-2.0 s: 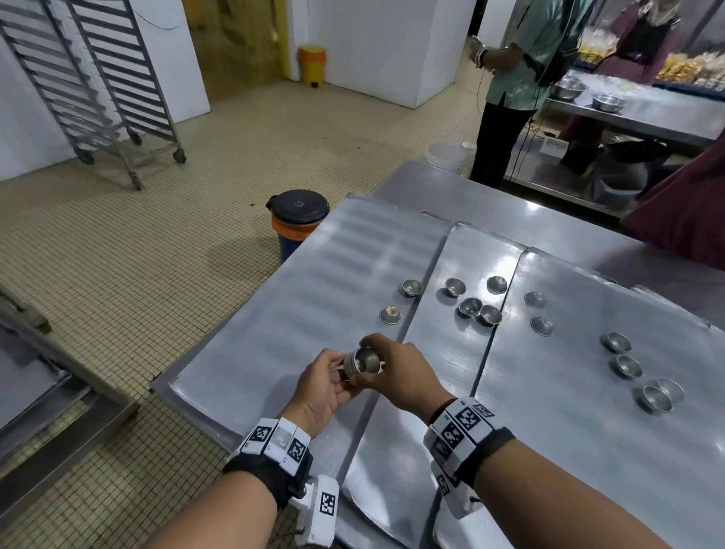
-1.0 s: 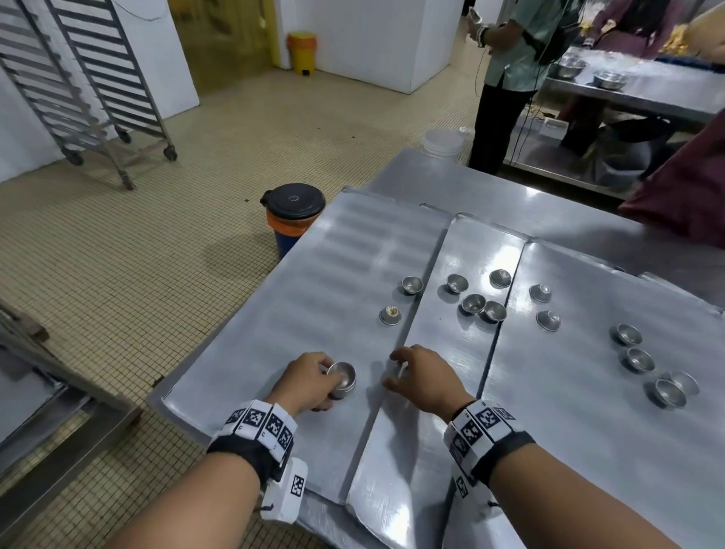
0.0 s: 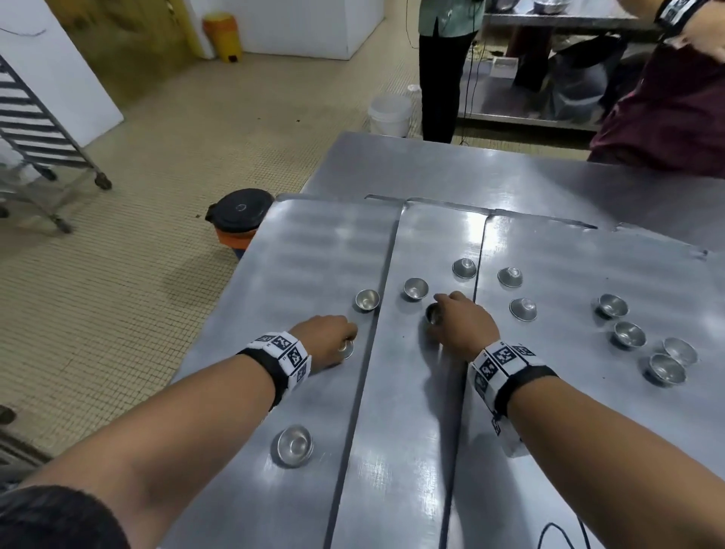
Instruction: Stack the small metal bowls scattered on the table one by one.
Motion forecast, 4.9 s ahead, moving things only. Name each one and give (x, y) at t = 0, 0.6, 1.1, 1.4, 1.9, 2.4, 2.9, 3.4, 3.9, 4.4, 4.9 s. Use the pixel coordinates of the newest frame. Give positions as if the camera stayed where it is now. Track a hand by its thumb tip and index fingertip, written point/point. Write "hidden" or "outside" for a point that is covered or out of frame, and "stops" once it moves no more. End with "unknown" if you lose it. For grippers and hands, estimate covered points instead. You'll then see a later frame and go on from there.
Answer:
small metal bowl: (346, 348) (326, 347) (251, 335) (258, 381) (299, 414) (366, 406) (381, 409) (414, 410) (521, 413) (585, 444) (581, 447)
small metal bowl: (434, 314) (424, 324) (376, 342) (284, 378) (296, 417) hidden hidden hidden hidden hidden hidden
small metal bowl: (462, 313) (462, 313) (462, 313) (462, 313) (462, 313) (463, 315) (450, 311) (415, 402) hidden hidden hidden
small metal bowl: (665, 370) (665, 370) (665, 370) (665, 370) (665, 370) (665, 370) (665, 370) (665, 370) (665, 370) (669, 364) (646, 404)
left hand: (344, 346)/(338, 349) (328, 356)/(330, 345) (236, 328)/(250, 327) (229, 382)/(263, 369) (273, 418)/(304, 404) (371, 411)/(376, 399) (384, 412)/(391, 404) (405, 411)/(427, 405) (526, 417)/(533, 413) (599, 450)/(604, 445) (598, 458)/(602, 453)
right hand: (433, 321)/(439, 313) (415, 337)/(425, 322) (358, 361)/(367, 328) (261, 411)/(279, 344) (279, 481)/(299, 387) (460, 322)/(469, 298) (436, 333)/(447, 322) (397, 434)/(407, 381) (610, 396)/(614, 384) (659, 373)/(658, 361) (650, 414)/(641, 393)

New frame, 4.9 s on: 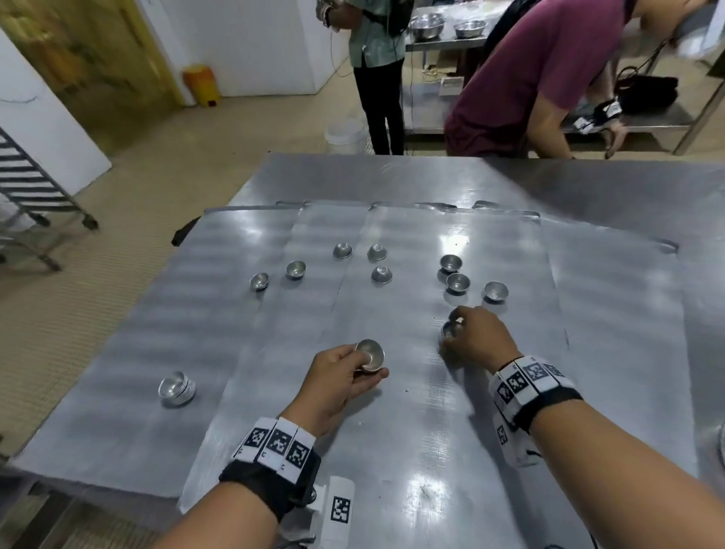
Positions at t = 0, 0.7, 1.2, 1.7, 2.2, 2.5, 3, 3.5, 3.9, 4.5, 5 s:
small metal bowl: (368, 355) (318, 346) (335, 338) (376, 324) (376, 325) (374, 328) (362, 330) (361, 332) (362, 335) (358, 328) (357, 330)
small metal bowl: (451, 331) (326, 342) (335, 335) hidden hidden hidden hidden hidden hidden hidden hidden
small metal bowl: (495, 292) (495, 292) (495, 292) (495, 292) (495, 293) (485, 307) (470, 314) (423, 321) (368, 333) hidden hidden
left hand: (368, 357)/(376, 355) (310, 343)/(323, 346) (328, 340)/(339, 343) (371, 323)/(376, 325) (372, 321)/(379, 324) (369, 326)/(376, 328) (357, 328)/(365, 329) (355, 332)/(363, 332) (352, 332)/(365, 336) (360, 334)/(362, 332) (359, 336)/(362, 333)
right hand: (449, 337)/(450, 324) (312, 358)/(326, 329) (312, 354)/(332, 317) (450, 300)/(458, 299) (485, 305)/(487, 300) (488, 308)/(492, 301) (451, 317)/(469, 305) (399, 327)/(418, 310) (342, 343)/(363, 314) (451, 283)/(462, 271) (448, 295)/(457, 298)

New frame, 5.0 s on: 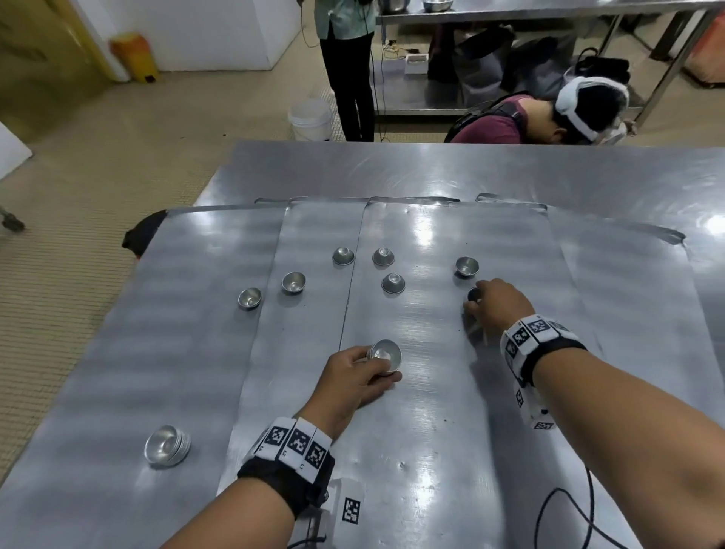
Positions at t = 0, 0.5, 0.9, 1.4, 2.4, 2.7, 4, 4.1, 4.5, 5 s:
small metal bowl: (384, 357) (380, 370) (380, 374) (363, 355) (364, 367) (369, 372) (378, 351) (379, 349) (375, 350) (367, 350)
small metal bowl: (475, 295) (424, 350) (385, 368) hidden hidden hidden hidden hidden hidden hidden
small metal bowl: (393, 283) (393, 283) (393, 283) (393, 283) (418, 335) (418, 354) hidden hidden hidden hidden
small metal bowl: (467, 267) (467, 267) (467, 267) (467, 267) (467, 267) (467, 267) (467, 267) (467, 267) (465, 264) (441, 311)
left hand: (388, 364)/(390, 359) (377, 373)/(385, 371) (367, 370)/(381, 372) (362, 358)/(366, 357) (361, 368)/(368, 367) (367, 375)/(372, 373) (375, 350)/(378, 349) (377, 348)/(380, 347) (372, 347)/(376, 346) (369, 353)/(372, 350)
right hand: (469, 303)/(477, 304) (406, 364)/(423, 331) (366, 382)/(379, 346) (420, 326)/(424, 313) (413, 342)/(420, 339) (412, 365)/(423, 358) (448, 310)/(456, 301) (458, 293)/(468, 281) (459, 269)/(470, 250) (426, 319)/(438, 304)

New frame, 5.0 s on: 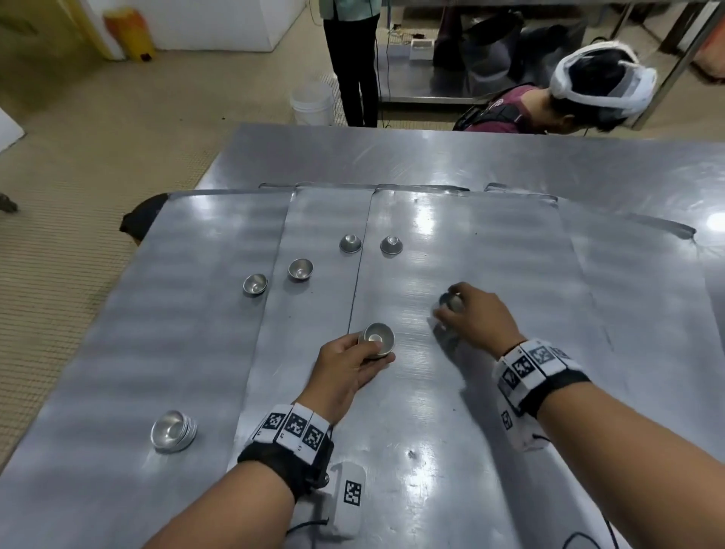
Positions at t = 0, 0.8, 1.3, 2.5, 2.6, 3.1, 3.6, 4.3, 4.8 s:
small metal bowl: (377, 340) (338, 338) (281, 354) (284, 362) (292, 358) (248, 370) (225, 371) (233, 356) (272, 356)
small metal bowl: (300, 269) (300, 269) (300, 269) (292, 356) (294, 355) hidden hidden hidden hidden
small metal bowl: (255, 284) (255, 284) (255, 284) (255, 284) (255, 284) (255, 284) (251, 284) (253, 292) (279, 350)
left hand: (379, 342)/(382, 339) (337, 342)/(345, 337) (281, 358)/(285, 353) (271, 369)/(290, 350) (273, 363)/(295, 349) (245, 366)/(253, 366) (230, 369)/(233, 367) (235, 355)/(241, 351) (252, 347)/(279, 344)
right hand: (436, 309)/(448, 294) (349, 349)/(364, 312) (303, 278)/(307, 248) (287, 375)/(291, 337) (284, 376)/(289, 336) (284, 320)/(295, 292) (248, 286)/(250, 273) (237, 311)/(243, 279) (263, 374)/(267, 331)

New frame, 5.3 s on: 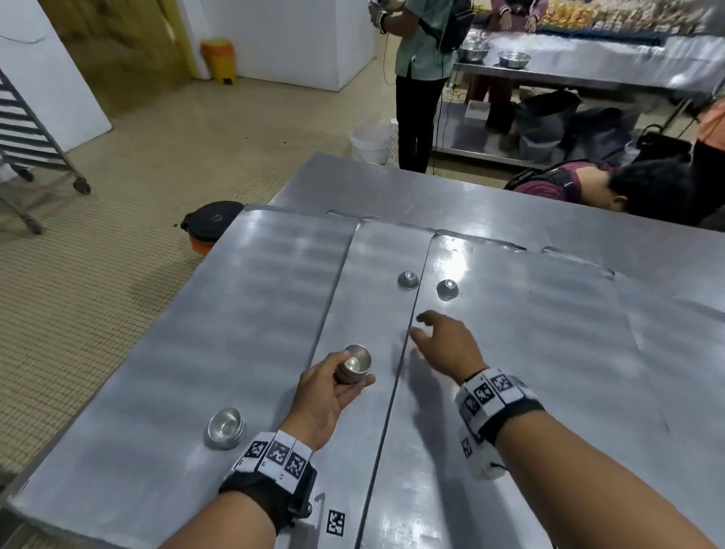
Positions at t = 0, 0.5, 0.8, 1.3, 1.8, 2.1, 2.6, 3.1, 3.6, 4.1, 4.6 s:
small metal bowl: (353, 363) (370, 354) (374, 359) (370, 379) (360, 385) (357, 382) (349, 368) (349, 367) (354, 374) (357, 397) (357, 398)
small metal bowl: (447, 290) (443, 292) (447, 303) (450, 352) (384, 380) (360, 377) hidden hidden hidden hidden hidden
small metal bowl: (408, 280) (408, 280) (408, 280) (408, 280) (408, 280) (408, 280) (408, 280) (399, 295) (414, 361) (423, 389) (365, 391)
left hand: (349, 355)/(358, 359) (364, 344)/(374, 351) (369, 348)/(380, 356) (367, 367)/(376, 372) (348, 368)/(368, 377) (347, 364)/(364, 371) (348, 363)/(353, 366) (352, 360)/(355, 362) (355, 368)/(360, 372) (357, 389)/(361, 394) (323, 370)/(363, 386)
right hand: (411, 328)/(417, 319) (449, 293)/(448, 286) (448, 307)/(452, 296) (442, 361)/(448, 355) (367, 396)/(378, 361) (345, 391)/(359, 351) (408, 283)/(411, 272) (403, 292)/(407, 290) (412, 366)/(416, 370) (409, 399)/(419, 365) (345, 414)/(355, 372)

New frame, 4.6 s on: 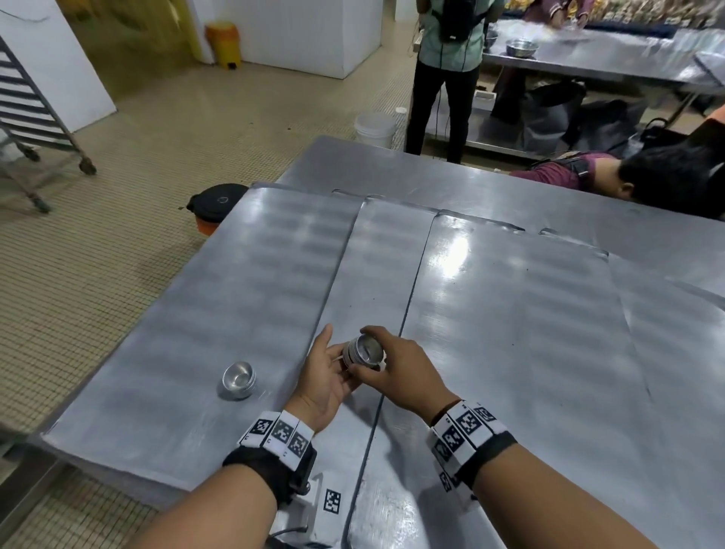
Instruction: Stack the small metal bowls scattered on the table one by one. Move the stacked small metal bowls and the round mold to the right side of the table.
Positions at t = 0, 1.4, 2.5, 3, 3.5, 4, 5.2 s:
stack of small metal bowls: (238, 380) (266, 361) outside outside outside outside outside
small metal bowl: (361, 353) (361, 373) outside outside outside outside outside
left hand: (330, 327)/(366, 344) (277, 385)/(268, 365) outside outside outside outside outside
right hand: (350, 366)/(360, 331) (337, 389)/(355, 367) outside outside outside outside outside

